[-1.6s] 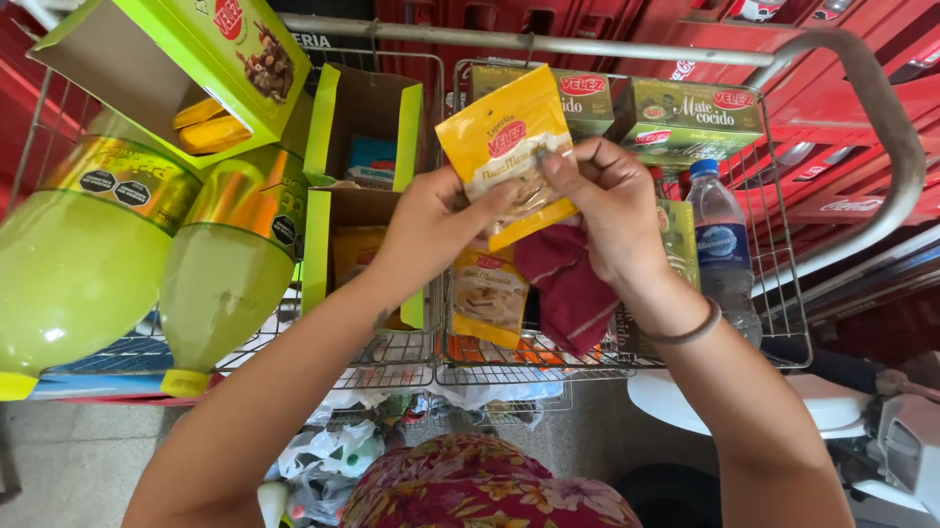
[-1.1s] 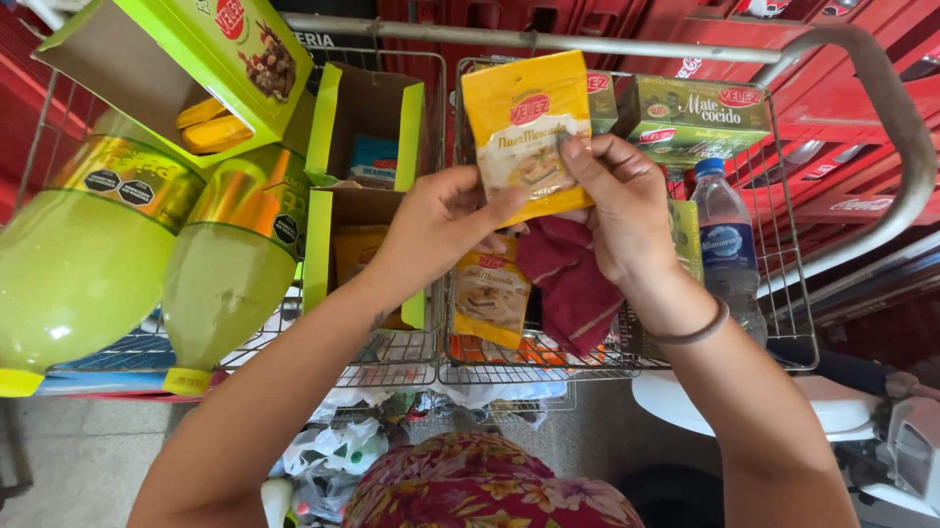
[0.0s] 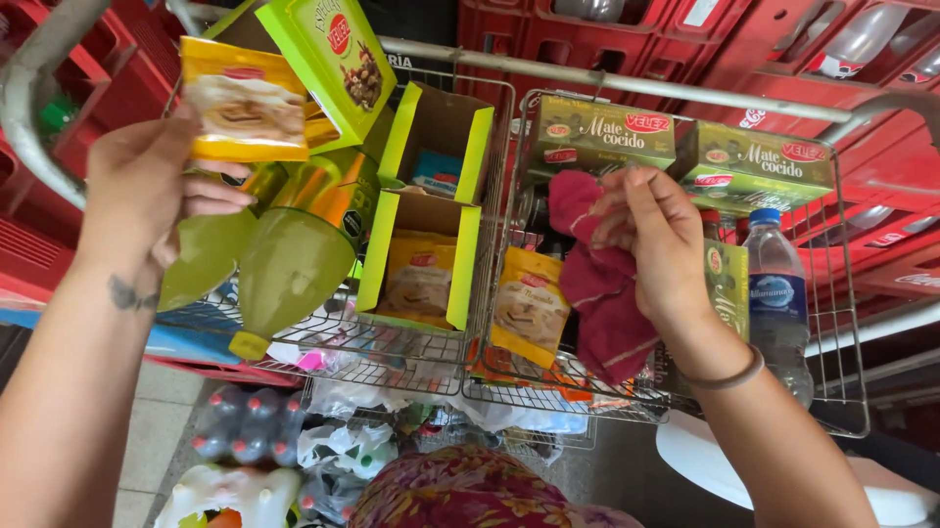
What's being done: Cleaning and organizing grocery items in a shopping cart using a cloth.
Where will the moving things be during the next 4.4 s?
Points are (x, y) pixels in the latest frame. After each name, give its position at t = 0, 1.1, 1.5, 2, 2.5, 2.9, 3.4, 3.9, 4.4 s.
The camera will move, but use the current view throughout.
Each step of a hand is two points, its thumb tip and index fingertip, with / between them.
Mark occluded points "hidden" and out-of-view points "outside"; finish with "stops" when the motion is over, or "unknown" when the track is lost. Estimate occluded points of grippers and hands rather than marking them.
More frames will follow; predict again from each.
yellow nutmeg spice packet: (244, 101) (297, 111) stops
yellow nutmeg spice packet: (530, 305) (530, 305) (530, 305) (533, 310) (562, 273) (589, 222) (579, 238) (515, 146) (536, 148)
pink cloth with white stripes: (604, 282) (604, 282) (604, 282) (604, 282) (604, 282) (604, 282) (604, 282) (612, 274) (571, 186)
left hand: (196, 107)/(219, 130) (290, 124)/(305, 114) (221, 88)/(243, 85) (384, 149)/(415, 144) (554, 124)/(580, 128) (560, 157)/(569, 152) (573, 185)/(590, 217) (468, 112)/(499, 125) (529, 150)/(555, 188)
right hand: (634, 175)/(609, 185) (620, 182)/(605, 199) (530, 281)/(540, 241) (536, 279)/(563, 268) (566, 233)/(585, 252) (630, 187)/(628, 207) (614, 184)/(612, 200) (597, 240)/(608, 210) (594, 190)/(618, 173)

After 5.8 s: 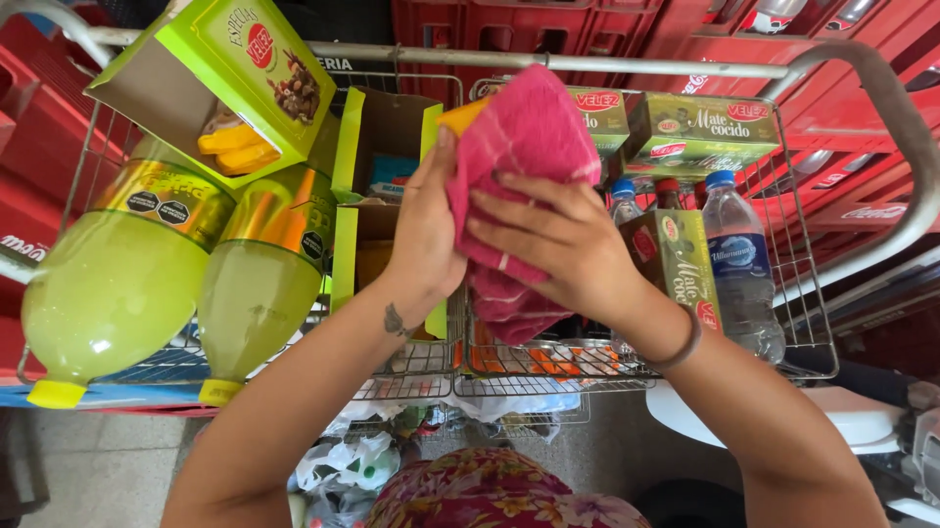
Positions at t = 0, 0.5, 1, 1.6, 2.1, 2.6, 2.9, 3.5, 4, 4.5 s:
yellow nutmeg spice packet: (464, 120) (438, 124) (501, 169) (507, 152) (473, 137) (513, 166) (501, 159) (473, 142) (494, 134) (470, 142)
pink cloth with white stripes: (526, 191) (545, 252) (546, 305) (552, 303) (590, 261) (564, 241) (535, 216) (549, 261) (532, 248) (549, 264)
left hand: (450, 127)/(487, 140) (362, 105)/(403, 94) (458, 142)/(467, 127) (529, 167)/(506, 126) (427, 154)/(449, 128) (518, 199)/(548, 191) (499, 186)/(527, 169) (422, 139)/(455, 82) (457, 147)/(495, 120) (410, 124)/(457, 84)
right hand: (490, 257)/(474, 230) (539, 239)/(533, 210) (524, 250)/(535, 237) (511, 251)/(520, 232) (645, 176)/(643, 165) (543, 236)/(611, 193) (488, 243)/(491, 182) (546, 201)/(553, 163) (520, 275)/(492, 236) (546, 221)/(535, 174)

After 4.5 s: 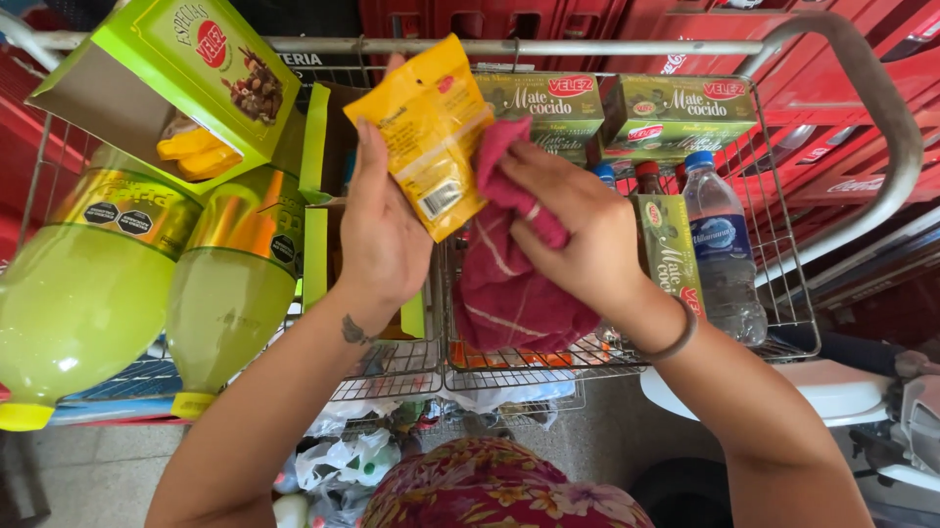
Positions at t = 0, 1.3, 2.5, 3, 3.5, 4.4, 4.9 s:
yellow nutmeg spice packet: (427, 135) (439, 151) (421, 146) (433, 156) (445, 166) (436, 150) (503, 151)
pink cloth with white stripes: (517, 257) (532, 273) (535, 248) (481, 202) (524, 232) (523, 275) (523, 275)
left hand: (359, 118)/(411, 74) (362, 130)/(400, 97) (382, 139)/(420, 118) (439, 156)/(488, 155) (413, 138)/(477, 130) (373, 125)/(426, 124) (492, 172)/(482, 149)
right hand: (514, 212)/(499, 165) (525, 219)/(525, 177) (552, 176)/(555, 142) (446, 259)/(442, 186) (495, 194)/(496, 131) (499, 228)/(502, 167) (521, 179)/(512, 169)

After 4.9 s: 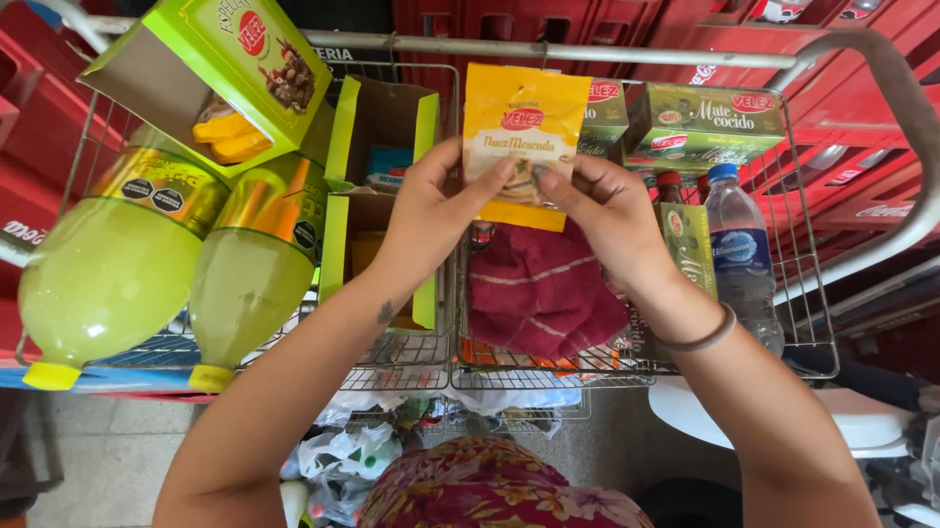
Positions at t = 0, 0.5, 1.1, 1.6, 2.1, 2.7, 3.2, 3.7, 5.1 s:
yellow nutmeg spice packet: (523, 145) (301, 135) (158, 138) (196, 112) (197, 112) (196, 106) stops
pink cloth with white stripes: (540, 285) (540, 285) (540, 285) (540, 285) (540, 285) (540, 285) (540, 285) (537, 271) (533, 219)
left hand: (511, 165)/(502, 144) (281, 172)/(275, 142) (120, 132)/(115, 141) (175, 112)/(137, 68) (245, 133)/(194, 92) (222, 102)/(217, 87) (205, 160)/(220, 219) (486, 249)/(480, 235) (547, 181)/(533, 153)
right hand: (539, 175)/(531, 165) (569, 165)/(545, 165) (554, 181)/(540, 187) (541, 187)/(525, 197) (536, 195)/(526, 208) (542, 187)/(526, 204) (574, 169)/(576, 191) (524, 252)/(541, 203) (572, 202)/(548, 147)

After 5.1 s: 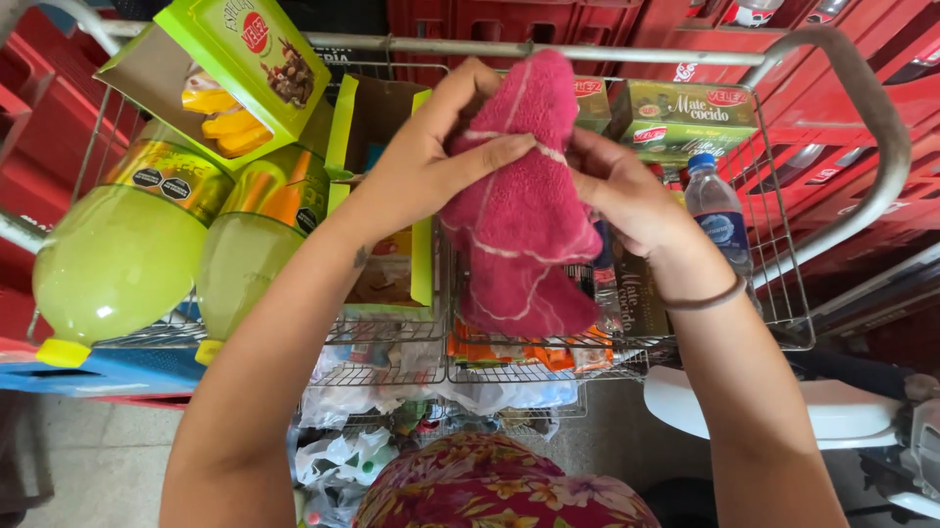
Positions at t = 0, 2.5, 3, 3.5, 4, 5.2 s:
pink cloth with white stripes: (521, 198) (592, 114) (563, 174) (557, 135) (543, 103) (503, 100)
left hand: (527, 140)/(515, 119) outside (610, 83)/(635, 51) (534, 42)/(556, 44) outside (476, 11)/(498, 45)
right hand: (555, 176)/(533, 130) (834, 24)/(832, 32) (659, 71)/(652, 58) (636, 68)/(697, 35) (682, 37)/(686, 50) (466, 269)/(476, 229)

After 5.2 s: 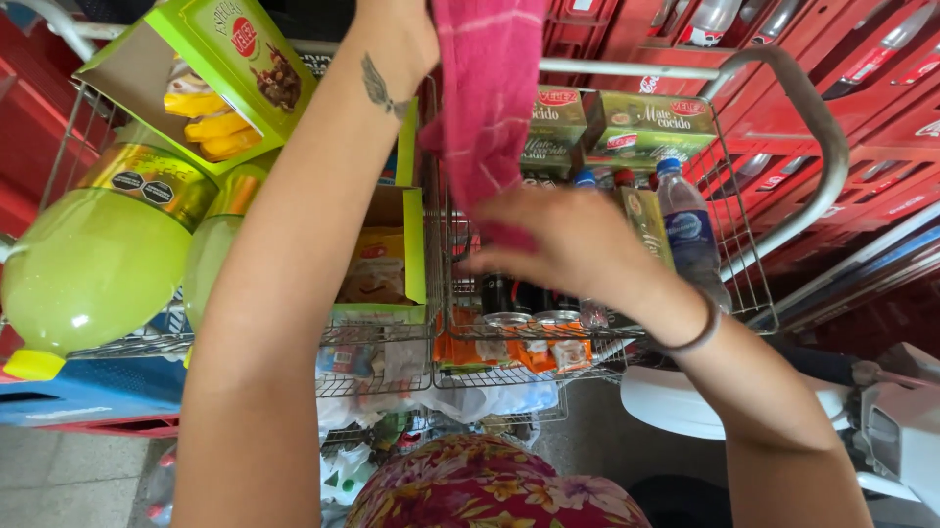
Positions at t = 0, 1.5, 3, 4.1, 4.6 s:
pink cloth with white stripes: (488, 110) (552, 155) (518, 250) (534, 204) (464, 215)
left hand: (464, 25)/(484, 58) (487, 98)/(476, 54) (484, 285)/(452, 285) (504, 262)/(432, 160) (444, 200)/(409, 155)
right hand: (466, 268)/(473, 230) (681, 112)/(697, 118) (607, 293)/(596, 277) (563, 229)/(543, 178) (513, 185)/(512, 154)

